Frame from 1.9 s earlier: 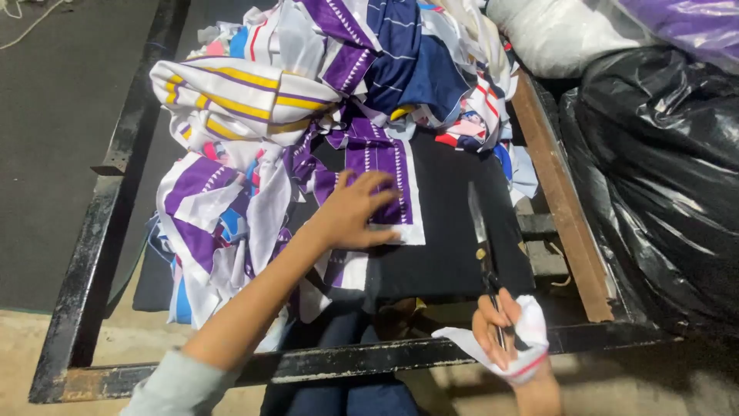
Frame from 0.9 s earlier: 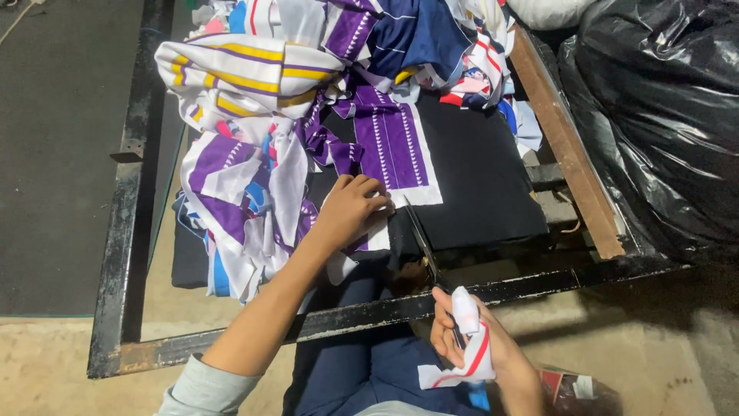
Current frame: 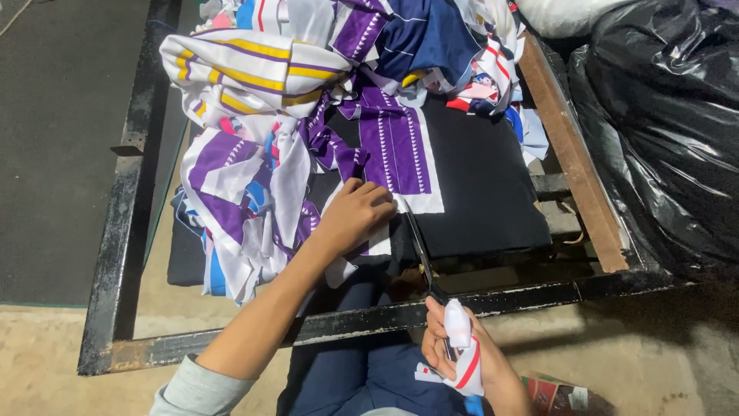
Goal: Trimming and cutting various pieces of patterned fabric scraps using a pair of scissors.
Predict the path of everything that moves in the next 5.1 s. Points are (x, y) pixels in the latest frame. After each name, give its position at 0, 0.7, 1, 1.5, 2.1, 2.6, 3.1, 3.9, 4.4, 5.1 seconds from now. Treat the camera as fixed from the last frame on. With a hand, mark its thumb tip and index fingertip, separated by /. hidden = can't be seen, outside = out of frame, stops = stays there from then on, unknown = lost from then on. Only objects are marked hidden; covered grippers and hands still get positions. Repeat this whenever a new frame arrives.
black-handled scissors: (428, 275) (424, 269) (423, 267) (422, 266) (422, 265) (421, 263) (419, 260) (417, 253) (417, 247) (419, 241)
right hand: (444, 303)/(446, 340) (437, 295)/(442, 332) (435, 293)/(440, 331) (435, 292)/(437, 330) (431, 289)/(437, 327) (428, 286)/(436, 327) (423, 282)/(434, 322) (430, 282)/(433, 319) (428, 273)/(433, 312) (422, 266)/(436, 303)

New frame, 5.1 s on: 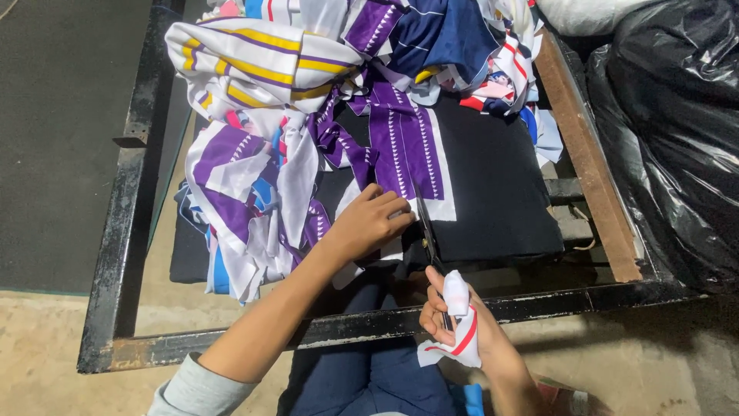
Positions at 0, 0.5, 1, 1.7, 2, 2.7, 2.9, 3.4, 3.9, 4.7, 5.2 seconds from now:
black-handled scissors: (431, 246) (430, 244) (431, 241) (505, 189) (451, 138) (459, 238) (447, 271) (437, 264) (435, 257) (431, 257) (430, 253)
left hand: (405, 221)/(407, 218) (406, 222)/(407, 219) (410, 225)/(404, 221) (381, 176)/(370, 147) (413, 205)/(407, 164) (411, 199)/(399, 153) (410, 203)/(398, 156) stops
right hand: (433, 272)/(447, 311) (430, 268)/(444, 308) (436, 269)/(445, 308) (534, 254)/(528, 267) (438, 165)/(442, 189) (501, 271)/(493, 297) (482, 309)/(475, 325) (453, 297)/(456, 335) (435, 291)/(455, 331) (425, 287)/(444, 332) (424, 283)/(446, 326)

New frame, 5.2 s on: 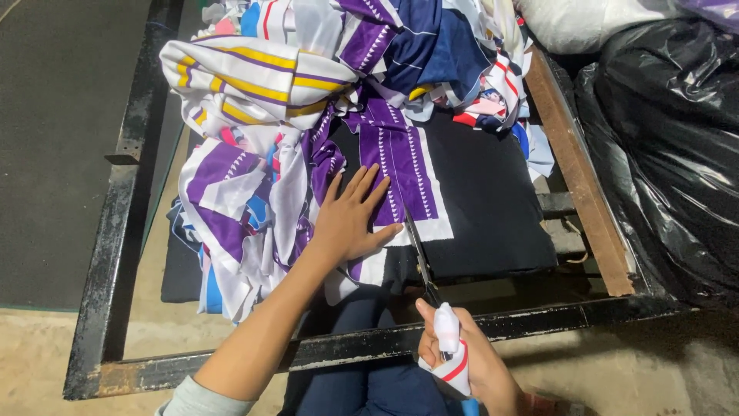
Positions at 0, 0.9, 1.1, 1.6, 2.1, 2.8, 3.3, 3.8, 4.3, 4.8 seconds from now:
black-handled scissors: (424, 272) (419, 260) (418, 256) (416, 250) (416, 244) (413, 236) (409, 229) (408, 223) (406, 215) (406, 207)
right hand: (417, 302)/(440, 346) (411, 294)/(434, 337) (412, 288)/(434, 329) (413, 281)/(433, 320) (415, 275)/(433, 310) (408, 264)/(425, 302) (405, 260)/(415, 290) (399, 251)/(419, 286) (394, 239)/(407, 270) (392, 220)/(405, 257)

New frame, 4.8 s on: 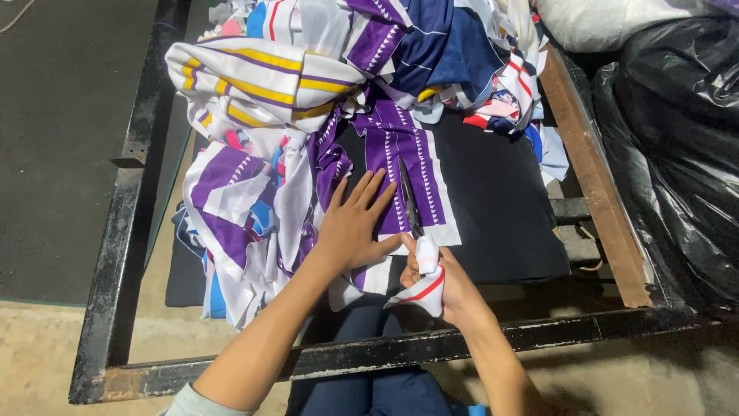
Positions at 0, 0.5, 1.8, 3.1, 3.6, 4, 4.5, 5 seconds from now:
black-handled scissors: (413, 215) (412, 207) (505, 188) (449, 252) (448, 251) (445, 251) (439, 243) (436, 240)
left hand: (406, 238)/(395, 184) (404, 237)/(395, 184) (415, 256)/(418, 207) (408, 228)/(391, 175) stops
right hand: (399, 229)/(411, 267) (398, 226)/(409, 258) (471, 223)/(471, 243) (460, 291)/(477, 301) (455, 285)/(472, 301) (443, 286)/(478, 324) (436, 274)/(473, 307) (433, 272)/(464, 308)

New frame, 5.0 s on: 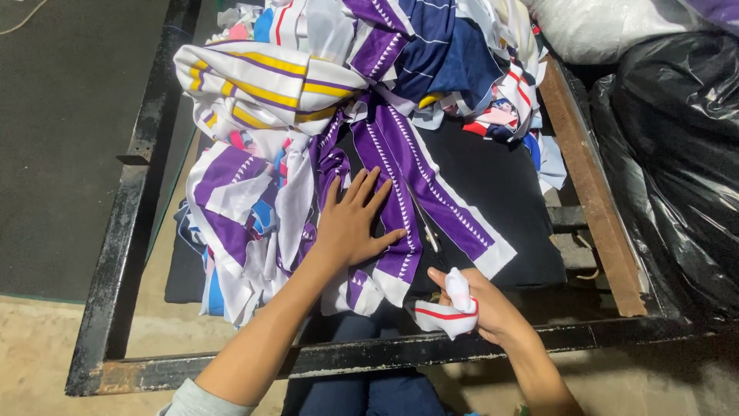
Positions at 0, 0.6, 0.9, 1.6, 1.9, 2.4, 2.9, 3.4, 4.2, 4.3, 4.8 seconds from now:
black-handled scissors: (433, 242) (430, 232) (430, 227) (427, 218) (425, 213) (440, 186) (482, 145) (517, 147) (502, 145) stops
purple fabric piece with white triangle pattern: (398, 170) (398, 170) (399, 169) (398, 167) (398, 164) (381, 150) (380, 145) (385, 159) (397, 167) stops
right hand: (430, 273)/(459, 309) (431, 261)/(445, 293) (431, 261)/(452, 289) (425, 247)/(446, 282) (422, 245)/(443, 274) (433, 226)/(444, 266) (457, 181)/(466, 204) (480, 172)/(477, 203) (473, 186)/(484, 206) (481, 193)/(488, 211) (463, 183)/(468, 195)

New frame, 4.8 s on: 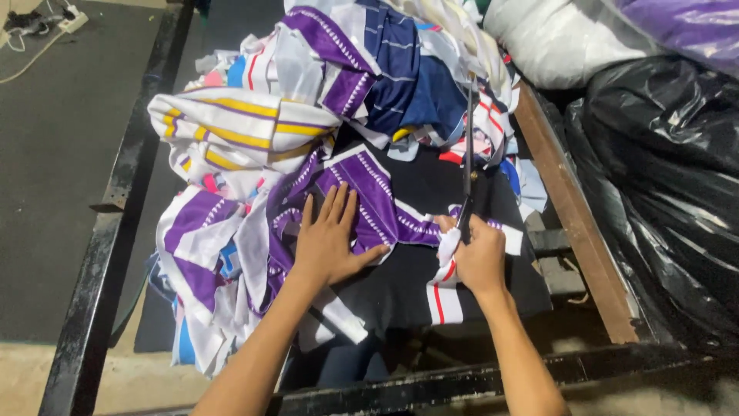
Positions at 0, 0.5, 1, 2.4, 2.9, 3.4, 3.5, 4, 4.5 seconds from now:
black-handled scissors: (469, 177) (448, 295) (432, 298) (426, 293) (426, 292) (420, 287) (420, 287) (417, 284) (412, 275)
left hand: (387, 252)/(353, 195) (386, 252)/(340, 192) (385, 252)/(338, 191) unknown
right hand: (435, 217)/(441, 229) (456, 337)/(497, 372) (439, 340)/(474, 388) (427, 332)/(469, 377) (426, 335)/(468, 378) (418, 328)/(461, 367) (418, 327)/(464, 365) (414, 325)/(453, 352) (409, 315)/(448, 340)

